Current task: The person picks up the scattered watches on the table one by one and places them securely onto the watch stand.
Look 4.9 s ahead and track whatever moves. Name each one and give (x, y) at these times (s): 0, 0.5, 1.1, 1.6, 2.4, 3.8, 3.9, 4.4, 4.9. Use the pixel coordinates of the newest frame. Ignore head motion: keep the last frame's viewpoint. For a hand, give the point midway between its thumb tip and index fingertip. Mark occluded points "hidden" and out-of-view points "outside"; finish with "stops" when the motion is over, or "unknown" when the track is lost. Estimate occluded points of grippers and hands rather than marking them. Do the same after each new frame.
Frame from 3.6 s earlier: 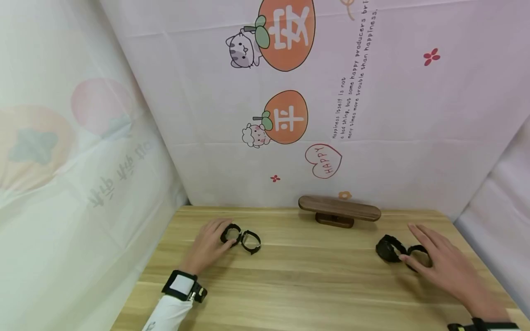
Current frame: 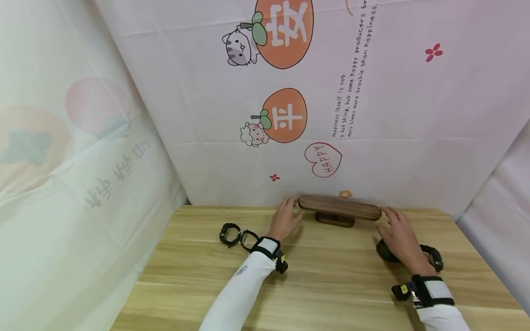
wooden watch stand: (339, 209) (338, 208) (338, 209) (339, 210) (327, 215) (313, 227) (312, 228) (309, 231) (309, 233)
left hand: (306, 205) (309, 203) (309, 202) (309, 204) (300, 210) (284, 225) (284, 226) (280, 230) (279, 231)
right hand: (385, 216) (383, 216) (383, 216) (381, 215) (370, 217) (355, 227) (355, 228) (352, 232) (351, 235)

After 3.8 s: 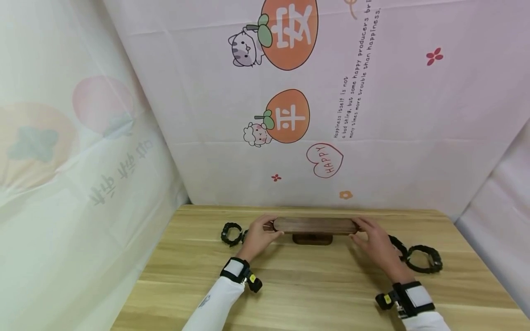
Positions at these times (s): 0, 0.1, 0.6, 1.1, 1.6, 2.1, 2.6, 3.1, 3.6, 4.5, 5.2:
slim black round-faced watch: (246, 235) (246, 235) (246, 235) (246, 235) (246, 235) (246, 235) (246, 235) (246, 235) (251, 241) (253, 242) (257, 246)
left hand: (286, 224) (286, 225) (282, 229) (281, 231) (280, 232) (280, 231) (271, 229) (253, 232) (251, 237) (255, 239) (260, 244)
right hand: (356, 227) (356, 228) (353, 232) (352, 234) (352, 234) (352, 235) (350, 235) (350, 235) (350, 236) (352, 238) (347, 240)

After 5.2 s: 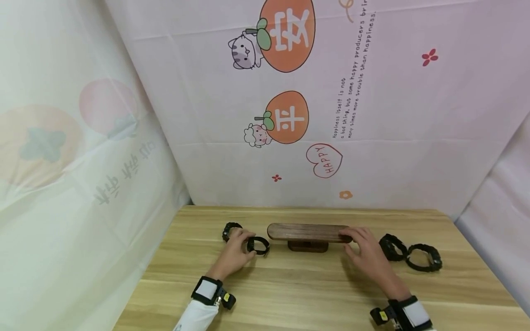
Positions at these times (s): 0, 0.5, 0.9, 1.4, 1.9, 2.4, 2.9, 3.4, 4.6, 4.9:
slim black round-faced watch: (258, 245) (257, 243) (257, 243) (254, 239) (254, 238) (257, 236) (260, 234) (263, 233) (268, 232) (270, 232)
left hand: (261, 243) (262, 239) (261, 240) (260, 237) (262, 236) (265, 234) (268, 231) (271, 230) (277, 230) (279, 230)

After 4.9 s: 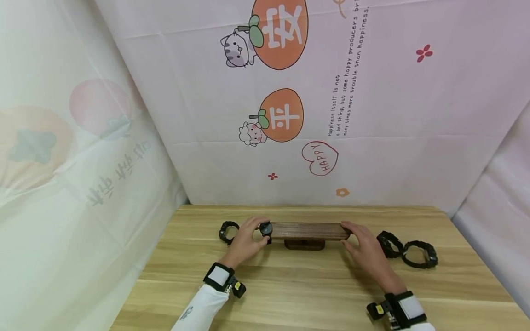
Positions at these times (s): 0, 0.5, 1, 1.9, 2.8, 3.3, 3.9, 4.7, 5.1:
slim black round-faced watch: (266, 231) (269, 231) (270, 231) (274, 232) (279, 231) (278, 231) (278, 230) (284, 231) (286, 230)
left hand: (275, 229) (278, 230) (279, 230) (283, 231) (287, 231) (284, 230) (284, 231) (290, 230) (293, 230)

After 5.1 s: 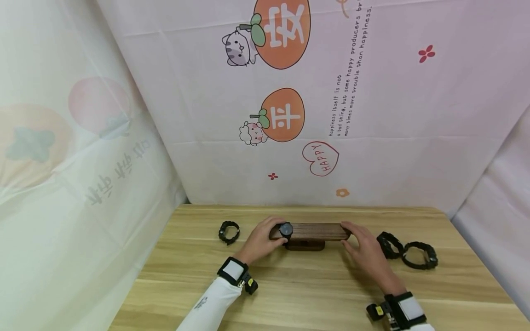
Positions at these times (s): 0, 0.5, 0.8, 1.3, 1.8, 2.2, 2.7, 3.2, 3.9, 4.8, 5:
slim black round-faced watch: (287, 231) (289, 231) (290, 230) (293, 231) (297, 231) stops
left hand: (293, 230) (296, 230) (296, 230) (300, 230) (303, 230) (305, 231) (304, 231) (292, 232) (257, 226) (233, 227) (229, 227)
right hand: (347, 233) (347, 233) (347, 233) (347, 233) (347, 233) (347, 233) (347, 233) (347, 234) (347, 234) (348, 248) (345, 252)

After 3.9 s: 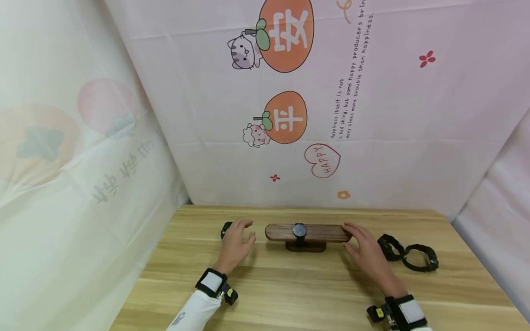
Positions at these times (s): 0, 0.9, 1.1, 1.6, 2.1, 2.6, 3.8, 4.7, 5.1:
chunky black sports watch: (227, 229) (227, 229) (232, 233) (232, 232) (234, 234) (237, 239) (263, 255) (292, 264) (302, 264)
left hand: (259, 227) (236, 227) (232, 227) (231, 230) (234, 233) (238, 236) (263, 251) (292, 256) (302, 256)
right hand: (348, 235) (349, 250) (346, 253) (340, 257) (339, 259) (336, 260) (329, 263) (324, 263) (319, 260)

